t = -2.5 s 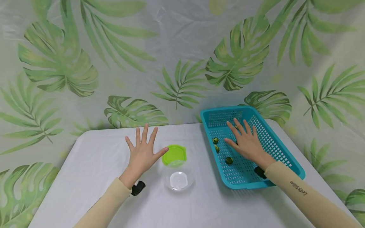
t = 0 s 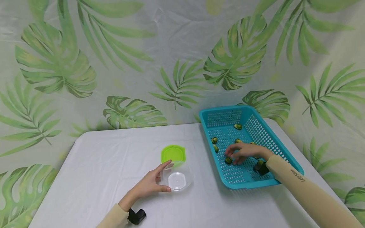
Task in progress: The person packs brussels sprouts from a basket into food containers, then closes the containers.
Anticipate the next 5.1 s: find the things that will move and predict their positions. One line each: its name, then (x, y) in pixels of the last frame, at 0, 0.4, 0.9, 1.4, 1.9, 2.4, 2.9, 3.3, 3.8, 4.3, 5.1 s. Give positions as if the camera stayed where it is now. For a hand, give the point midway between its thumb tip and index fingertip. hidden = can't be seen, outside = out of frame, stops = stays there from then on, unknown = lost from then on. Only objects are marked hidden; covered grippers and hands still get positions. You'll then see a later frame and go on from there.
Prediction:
green brussels sprout: (228, 160) (228, 160) (227, 154) (224, 148) (215, 145) (201, 152) (190, 162) (182, 170) (177, 177) (182, 185) (182, 185)
right hand: (230, 155) (230, 157) (229, 152) (226, 146) (218, 143) (204, 149) (192, 158) (185, 166) (180, 172) (182, 170) (196, 153)

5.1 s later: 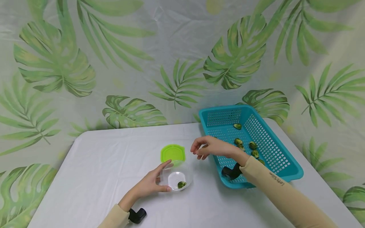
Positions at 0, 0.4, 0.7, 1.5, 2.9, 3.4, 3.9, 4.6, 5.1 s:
green brussels sprout: (215, 148) (215, 148) (215, 148) (215, 148) (215, 147) (218, 146) (219, 143) (215, 142) (204, 149)
right hand: (196, 152) (206, 143) (214, 138) (220, 139) (217, 144) (220, 142) (221, 140) (217, 139) (206, 146)

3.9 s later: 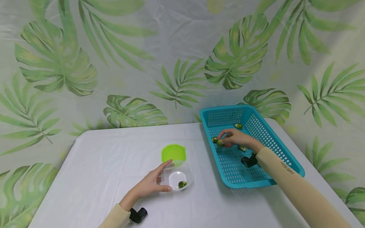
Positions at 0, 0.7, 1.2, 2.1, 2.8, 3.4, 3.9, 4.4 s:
green brussels sprout: (220, 142) (216, 142) (206, 148) (189, 165) (181, 175) stops
right hand: (222, 140) (218, 139) (207, 146) (189, 164) (181, 174) (182, 173) (193, 156) (209, 142)

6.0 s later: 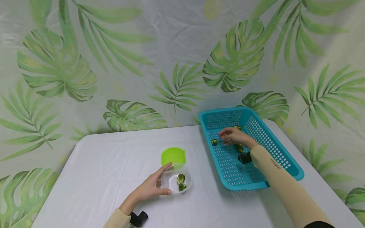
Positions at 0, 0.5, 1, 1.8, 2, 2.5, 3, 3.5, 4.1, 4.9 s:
green brussels sprout: (214, 142) (214, 142) (214, 142) (214, 142) (214, 142) (215, 141) (217, 135) (216, 138) (205, 146) (190, 159)
right hand: (222, 136) (219, 138) (217, 139) (215, 141) (215, 141) (216, 139) (218, 134) (218, 137) (207, 144) (192, 156)

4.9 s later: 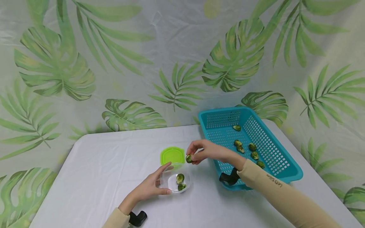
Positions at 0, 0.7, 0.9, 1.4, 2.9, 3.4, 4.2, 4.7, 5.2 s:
green brussels sprout: (189, 158) (183, 173) (180, 178) (174, 175) stops
right hand: (192, 156) (186, 171) (184, 176) (185, 173) (218, 139) (230, 136) (240, 138) (242, 144) (239, 147)

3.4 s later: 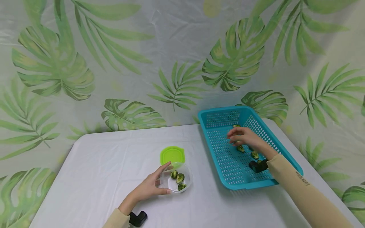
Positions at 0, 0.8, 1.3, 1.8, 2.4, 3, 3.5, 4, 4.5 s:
green brussels sprout: (241, 149) (241, 149) (241, 149) (241, 149) (241, 147) (237, 144) (230, 144) (222, 146) (211, 153)
right hand: (230, 136) (240, 138) (242, 144) (240, 147) (240, 145) (237, 141) (231, 141) (223, 143) (212, 150)

